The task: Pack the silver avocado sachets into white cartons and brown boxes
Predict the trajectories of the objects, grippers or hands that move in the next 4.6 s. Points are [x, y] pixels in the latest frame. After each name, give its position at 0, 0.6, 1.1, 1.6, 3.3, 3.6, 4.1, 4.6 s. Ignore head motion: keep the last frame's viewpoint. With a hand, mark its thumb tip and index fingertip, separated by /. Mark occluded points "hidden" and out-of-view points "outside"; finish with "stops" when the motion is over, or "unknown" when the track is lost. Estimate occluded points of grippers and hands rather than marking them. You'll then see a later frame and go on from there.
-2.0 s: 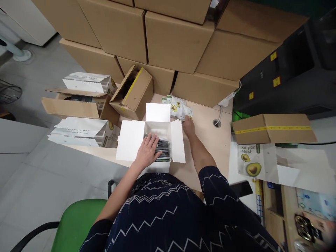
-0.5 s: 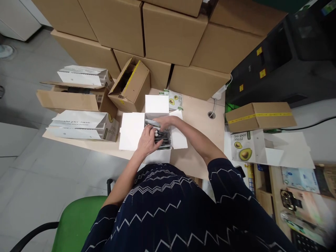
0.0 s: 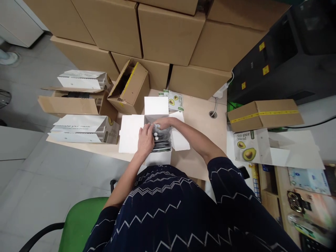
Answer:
silver avocado sachet: [175, 102] [175, 102] [175, 100] hidden [162, 130] hidden hidden hidden
silver avocado sachet: hidden hidden hidden [171, 100] [171, 100] [171, 100] [172, 100] [180, 109]
right hand: [160, 128]/[153, 129] [161, 117]/[156, 115] [174, 113]/[174, 100] unknown

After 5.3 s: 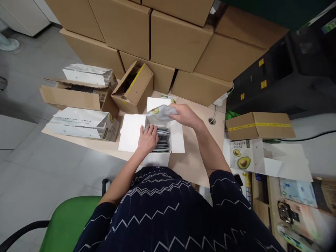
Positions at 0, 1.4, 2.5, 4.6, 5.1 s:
silver avocado sachet: [161, 113] [162, 130] hidden hidden hidden
right hand: [169, 116]/[166, 112] [156, 127]/[154, 127] unknown

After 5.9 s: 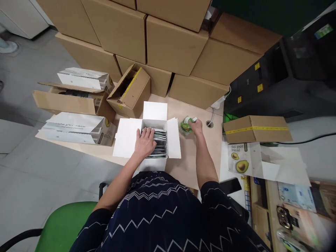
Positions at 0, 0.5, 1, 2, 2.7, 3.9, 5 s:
white Super Meal carton: [154, 141] [154, 141] [154, 141] [152, 143] [167, 143] [170, 139] [171, 136]
silver and green avocado sachet: [187, 125] [154, 120] [152, 125] [152, 127] hidden hidden hidden
left hand: [153, 140]/[154, 130] [153, 140]/[154, 130] [153, 140]/[154, 130] [152, 144]/[155, 135] [140, 148]/[144, 143] [150, 149]/[152, 144] [161, 135]/[161, 114]
right hand: [188, 120]/[189, 121] [155, 119]/[154, 119] [153, 126]/[150, 124] [156, 121]/[155, 117] [179, 162]/[178, 165] [173, 160]/[175, 150] [178, 143]/[192, 131]

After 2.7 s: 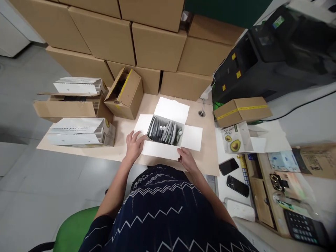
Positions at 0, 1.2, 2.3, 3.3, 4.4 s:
white Super Meal carton: [166, 133] [168, 129] [168, 127] [164, 133] [174, 134]
left hand: [142, 141]/[145, 137] [151, 140]/[152, 136] [159, 127]/[156, 108] [152, 137]/[152, 131] [165, 153]/[166, 145]
right hand: [179, 147]/[179, 151] [174, 146]/[174, 139] [175, 131]/[186, 119] [179, 138]/[177, 136] [184, 135]/[185, 132]

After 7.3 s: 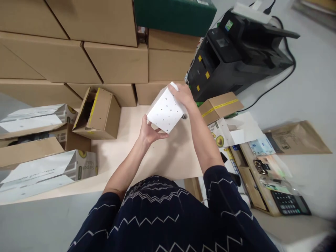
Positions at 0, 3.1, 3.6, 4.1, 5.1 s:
white Super Meal carton: [166, 111] [204, 146] stops
brown box with yellow tape: [97, 113] [151, 91] [144, 94] [196, 84] [189, 119]
white Super Meal carton: [47, 175] [47, 175] [47, 175] [47, 175] [71, 173]
right hand: [170, 84]/[172, 86] [176, 99]/[169, 109] [178, 117]/[166, 123] [242, 97]/[234, 94] [95, 178]/[98, 159]

